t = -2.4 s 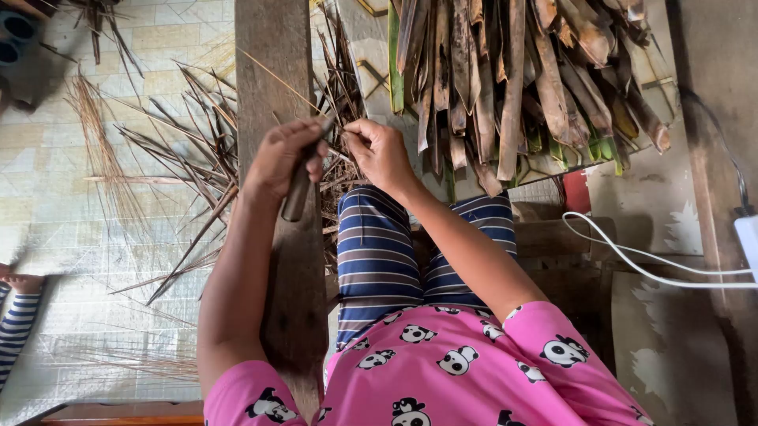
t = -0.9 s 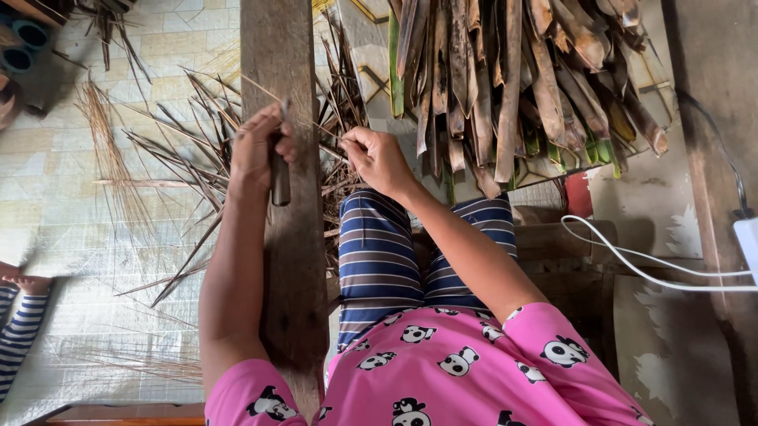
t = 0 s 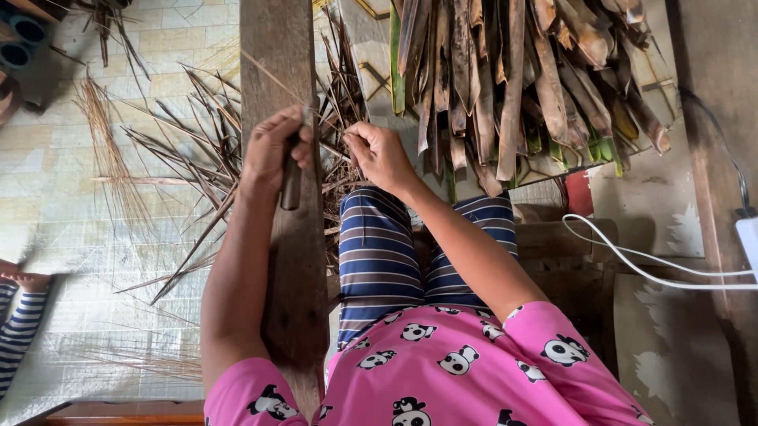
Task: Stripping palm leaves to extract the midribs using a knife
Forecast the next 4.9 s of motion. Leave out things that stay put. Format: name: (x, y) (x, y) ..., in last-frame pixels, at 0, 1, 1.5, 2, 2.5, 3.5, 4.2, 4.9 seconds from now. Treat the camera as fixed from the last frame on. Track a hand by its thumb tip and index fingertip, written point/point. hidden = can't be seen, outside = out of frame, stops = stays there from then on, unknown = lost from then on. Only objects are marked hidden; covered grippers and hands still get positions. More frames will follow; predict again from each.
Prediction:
knife with wooden handle: (295, 160) (278, 146) (318, 169) (260, 140) (313, 166) (296, 162) (316, 167) (315, 169)
left hand: (295, 117)/(299, 110) (266, 104)/(272, 96) (329, 134)/(334, 124) (247, 102)/(248, 90) (325, 129)/(329, 125) (299, 119)/(303, 116) (328, 131)/(333, 124) (330, 136)/(334, 125)

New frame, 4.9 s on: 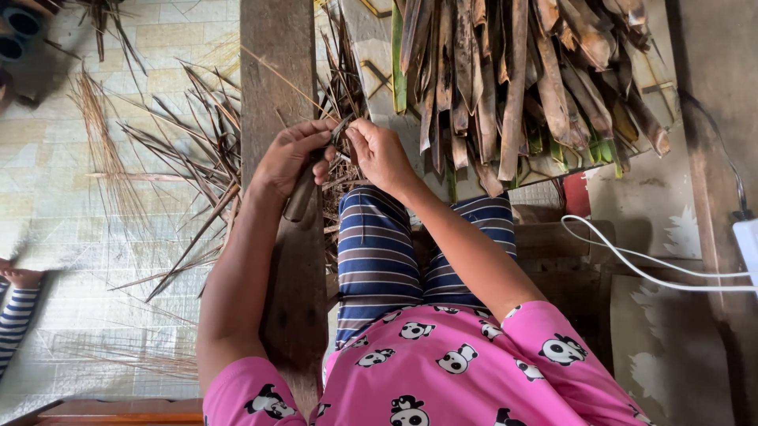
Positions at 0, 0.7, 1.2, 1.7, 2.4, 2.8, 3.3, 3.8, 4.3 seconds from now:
knife with wooden handle: (314, 168) (311, 167) (276, 149) (292, 157) (296, 159) (300, 162) (272, 137) (307, 155) (309, 154)
thin palm midrib: (306, 97) (307, 99) (312, 112) (306, 107) (307, 99) (307, 101) (309, 91) (329, 66) (328, 94)
left hand: (329, 134)/(334, 124) (328, 133)/(332, 124) (271, 104)/(282, 96) (294, 114)/(299, 108) (300, 115)/(306, 108) (307, 119)/(314, 113) (256, 97)/(269, 97) (317, 115)/(318, 126) (331, 121)/(327, 128)
right hand: (352, 132)/(347, 142) (350, 132)/(344, 142) (349, 136)/(342, 145) (349, 134)/(342, 140) (350, 131)/(343, 146) (349, 130)/(344, 147) (352, 127)/(342, 135) (354, 110)/(345, 112) (329, 109)/(323, 105)

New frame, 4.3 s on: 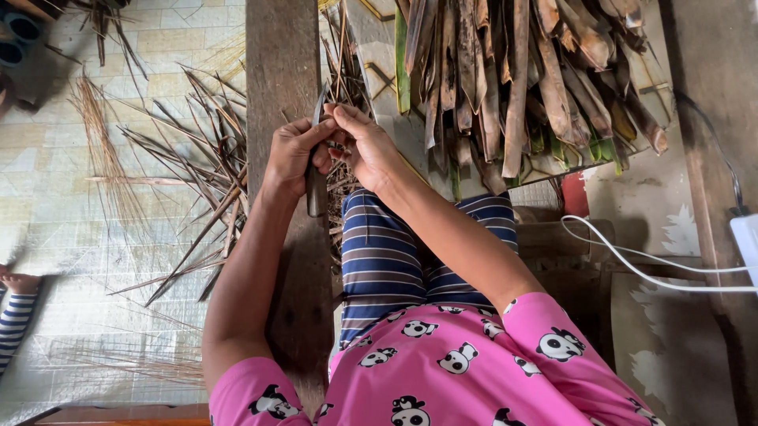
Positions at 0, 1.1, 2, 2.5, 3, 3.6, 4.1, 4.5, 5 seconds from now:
knife with wooden handle: (315, 154) (285, 136) (298, 142) (320, 150) (290, 140) (292, 139) (321, 147) (301, 141) (307, 146)
thin palm midrib: (334, 95) (465, 43) (494, 85) (489, 86) (501, 87) (520, 84) (512, 84) (513, 84) (537, 91)
left hand: (337, 121)/(332, 128) (272, 94)/(283, 92) (286, 103)/(291, 86) (316, 110)/(321, 95) (276, 96)/(285, 82) (276, 100)/(281, 87) (319, 111)/(321, 108) (292, 102)/(297, 103) (297, 108)/(297, 92)
right hand: (334, 109)/(329, 106) (351, 67)/(365, 76) (346, 89)/(341, 93) (349, 91)/(347, 96) (360, 89)/(358, 92) (356, 93)/(351, 92) (346, 102)/(344, 105) (351, 102)/(349, 106) (363, 93)/(361, 91)

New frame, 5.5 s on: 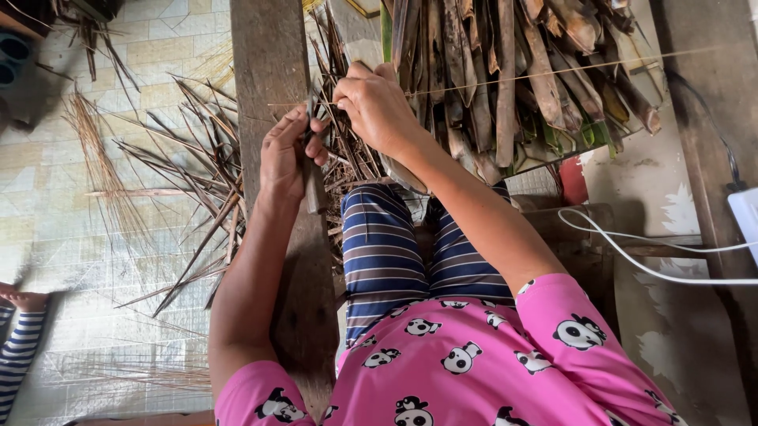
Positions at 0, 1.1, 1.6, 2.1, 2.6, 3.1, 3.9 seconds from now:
knife with wooden handle: (311, 151) (318, 157) (300, 149) (289, 143) (267, 145) (314, 150) (319, 156)
thin palm midrib: (503, 80) (499, 77) (498, 74) (491, 78) (503, 85) (490, 88) (504, 87)
left hand: (306, 117)/(309, 109) (314, 119)/(319, 109) (293, 111)/(294, 114) (277, 106)/(280, 104) (253, 112)/(255, 98) (304, 116)/(310, 112) (313, 119)/(324, 106)
right hand: (337, 102)/(338, 108) (344, 102)/(346, 102) (340, 107)/(342, 108) (337, 106)/(339, 110) (363, 91)/(360, 102) (343, 103)/(345, 109) (351, 97)/(351, 102)

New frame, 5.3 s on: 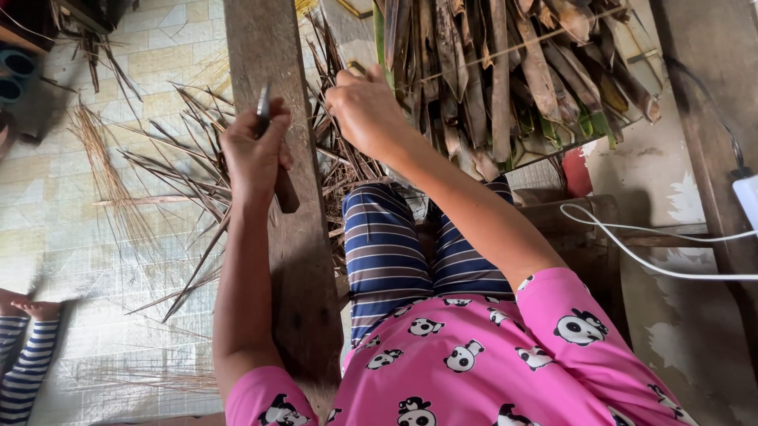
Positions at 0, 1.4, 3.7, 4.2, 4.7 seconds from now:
knife with wooden handle: (274, 149) (238, 425) (330, 177) (328, 114) (346, 63)
left hand: (285, 119)/(284, 108) outside (341, 141)/(351, 146) (344, 81)/(344, 86) (380, 22)/(369, 45)
right hand: (336, 115)/(333, 119) (324, 113)/(314, 110) unknown

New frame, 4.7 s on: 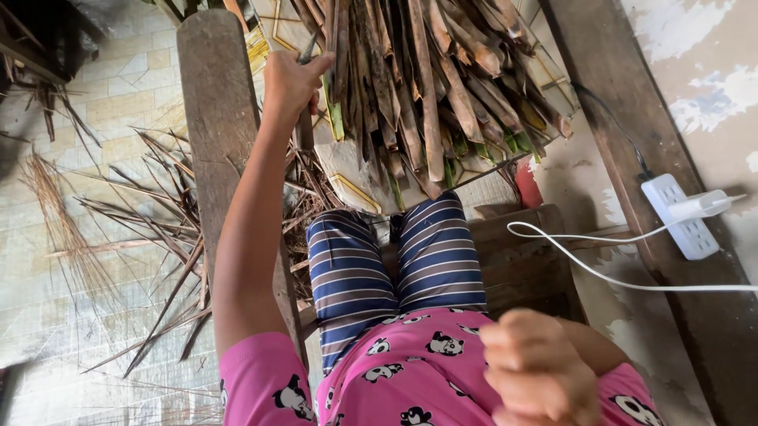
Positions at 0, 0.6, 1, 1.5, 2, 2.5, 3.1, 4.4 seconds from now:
knife with wooden handle: (303, 95) (309, 89) (281, 112) (278, 182) (266, 195) (272, 204) (278, 208) (264, 207)
dried brown palm leaf: (330, 47) (335, 45) (290, 62) (255, 95) (232, 101) (234, 101) (235, 92) (158, 116)
left hand: (332, 57)/(324, 78) (337, 66)/(331, 78) (301, 93)/(298, 100) (293, 155)/(286, 162) (280, 166)/(273, 176) (263, 165)/(278, 170) (270, 176)/(280, 164) (259, 178)/(262, 171)
right hand: (500, 413)/(496, 389) (399, 285)/(388, 284) (358, 250)/(350, 242) (323, 194)/(324, 166) (287, 187)/(283, 188) (291, 167)/(292, 174) (293, 152)/(298, 157) (295, 188)/(304, 193)

